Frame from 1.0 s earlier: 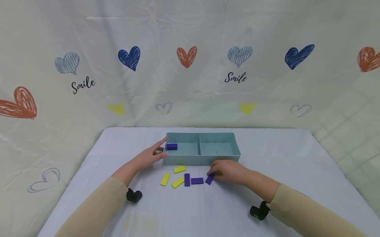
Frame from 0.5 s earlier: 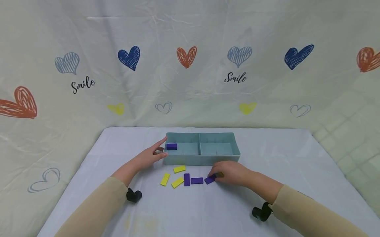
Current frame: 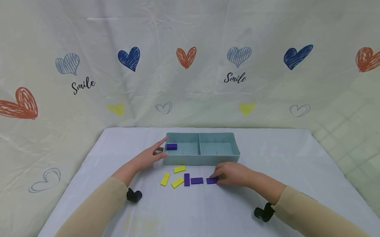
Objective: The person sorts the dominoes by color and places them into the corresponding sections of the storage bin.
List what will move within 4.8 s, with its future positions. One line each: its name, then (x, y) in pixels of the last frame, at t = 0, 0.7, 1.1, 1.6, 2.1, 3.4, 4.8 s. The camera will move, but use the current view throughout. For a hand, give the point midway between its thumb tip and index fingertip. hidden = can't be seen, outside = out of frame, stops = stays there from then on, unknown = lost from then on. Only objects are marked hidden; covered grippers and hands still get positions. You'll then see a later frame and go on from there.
purple domino: (212, 180) (212, 173) (208, 161) (199, 153) (187, 146) (170, 143) (170, 144)
right hand: (219, 183) (220, 174) (217, 164) (206, 155) (194, 148) (177, 144) (176, 145)

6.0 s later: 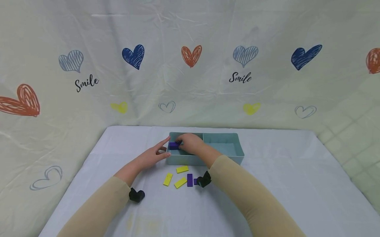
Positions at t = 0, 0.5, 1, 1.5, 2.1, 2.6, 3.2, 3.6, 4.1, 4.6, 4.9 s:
purple domino: (196, 181) (196, 181) (196, 181) (196, 181) (196, 181) (196, 181) (201, 181) (201, 182) (203, 177) (205, 163) (203, 158)

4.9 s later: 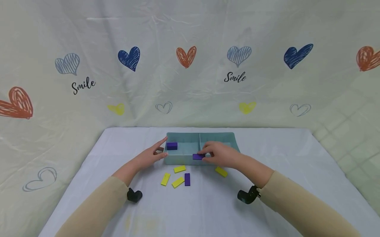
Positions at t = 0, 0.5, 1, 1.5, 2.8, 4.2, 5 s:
purple domino: (198, 157) (192, 147) (182, 144) (173, 143) stops
right hand: (205, 159) (198, 150) (189, 146) (181, 145) (178, 144) stops

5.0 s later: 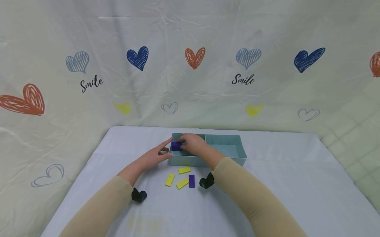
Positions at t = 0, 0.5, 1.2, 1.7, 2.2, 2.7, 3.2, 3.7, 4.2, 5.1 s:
right hand: (183, 145) (184, 146) (183, 146) (183, 146) (188, 148) (204, 161) (208, 176) (200, 181) (195, 181) (200, 185)

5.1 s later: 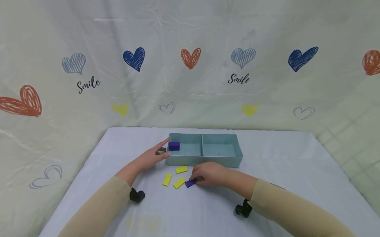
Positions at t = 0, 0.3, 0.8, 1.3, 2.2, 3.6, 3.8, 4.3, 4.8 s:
purple domino: (191, 182) (193, 182) (195, 177) (198, 163) (187, 147) (174, 141) stops
right hand: (198, 184) (200, 184) (203, 179) (206, 166) (195, 149) (181, 143) stops

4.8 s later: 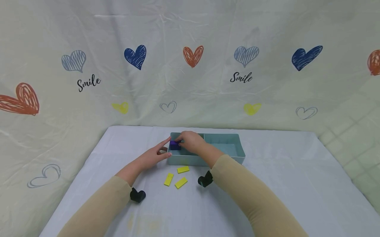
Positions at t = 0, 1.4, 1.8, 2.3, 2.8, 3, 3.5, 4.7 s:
right hand: (181, 144) (187, 143) (197, 144) (217, 147) (237, 149) (244, 149) stops

